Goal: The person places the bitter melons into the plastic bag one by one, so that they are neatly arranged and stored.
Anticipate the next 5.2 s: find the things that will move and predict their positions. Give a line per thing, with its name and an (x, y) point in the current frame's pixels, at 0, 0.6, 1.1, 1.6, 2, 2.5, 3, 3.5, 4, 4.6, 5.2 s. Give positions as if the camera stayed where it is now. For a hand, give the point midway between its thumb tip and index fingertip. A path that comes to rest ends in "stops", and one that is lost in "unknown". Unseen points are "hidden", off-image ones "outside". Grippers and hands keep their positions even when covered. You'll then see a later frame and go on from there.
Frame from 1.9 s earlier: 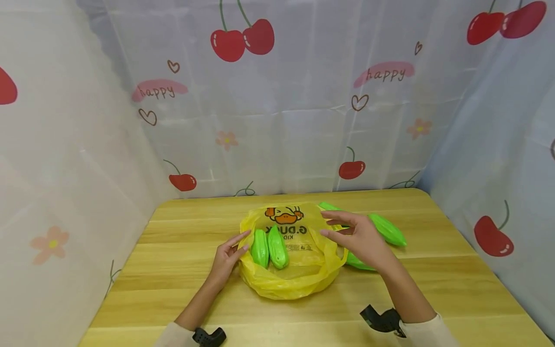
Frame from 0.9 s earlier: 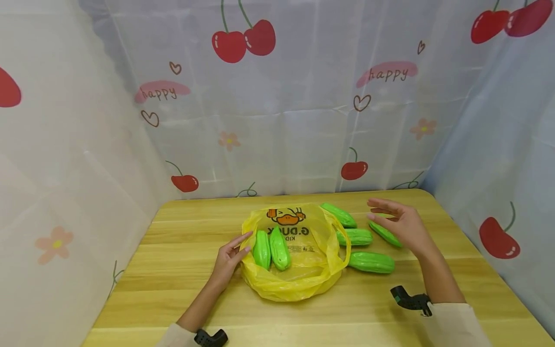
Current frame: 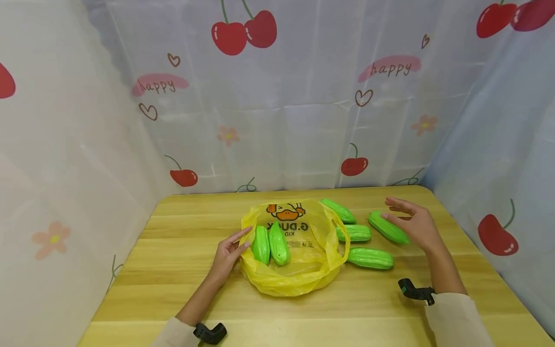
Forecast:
green bitter melon: (388, 227) (388, 227) (388, 227) (388, 227) (388, 226) (387, 219) (384, 213) (378, 210) (371, 211) (363, 210) (352, 213)
right hand: (387, 205) (391, 213) (391, 218) (390, 220) (390, 219) (390, 213) (386, 207) (380, 205) (374, 205) (366, 206) (355, 210)

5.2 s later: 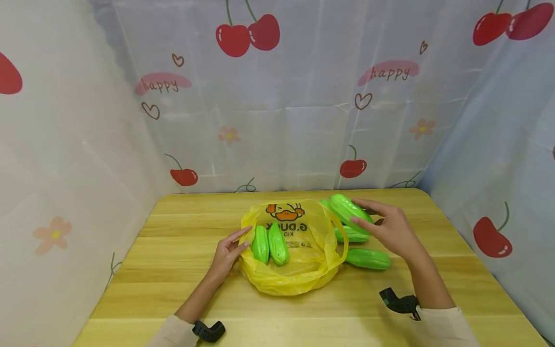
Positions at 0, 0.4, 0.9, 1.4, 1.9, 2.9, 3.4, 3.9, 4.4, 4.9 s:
green bitter melon: (351, 213) (342, 220) (329, 224) (315, 228) (305, 228) (298, 234) (296, 236) (295, 238) stops
right hand: (354, 210) (345, 217) (330, 224) (316, 227) (305, 226) (296, 229) (295, 230) (295, 233) stops

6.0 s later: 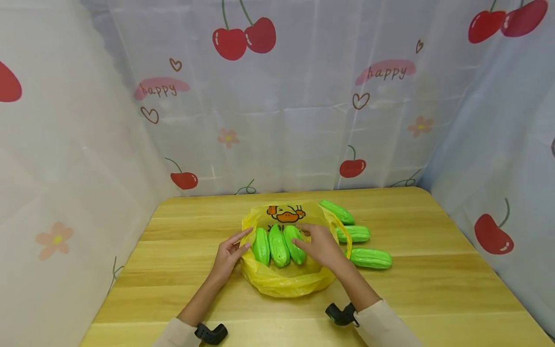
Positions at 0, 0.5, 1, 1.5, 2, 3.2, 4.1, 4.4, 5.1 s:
right hand: (296, 233) (299, 226) (312, 227) (337, 230) (357, 233) (375, 242) (373, 252) (373, 255) (385, 253)

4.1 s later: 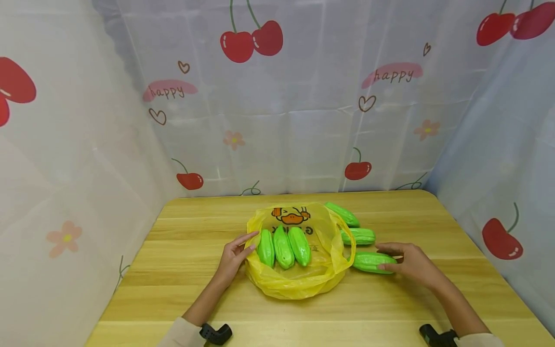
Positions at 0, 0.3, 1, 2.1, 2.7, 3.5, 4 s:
green bitter melon: (375, 262) (376, 264) (384, 263) (378, 255) (360, 254) (335, 247) (329, 242)
right hand: (378, 255) (378, 258) (390, 257) (389, 249) (368, 246) (342, 239) (333, 234)

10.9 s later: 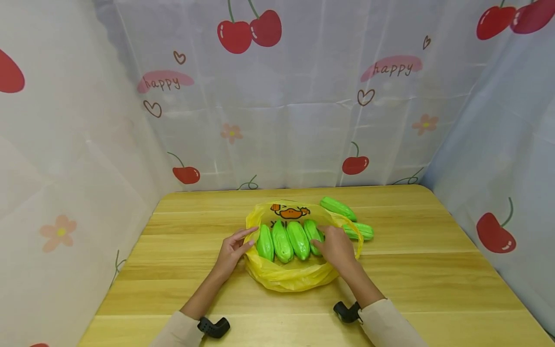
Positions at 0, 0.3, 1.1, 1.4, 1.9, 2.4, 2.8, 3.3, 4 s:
right hand: (316, 234) (316, 235) (313, 228) (314, 224) (331, 219) (353, 217) (363, 219) (363, 224) (360, 227)

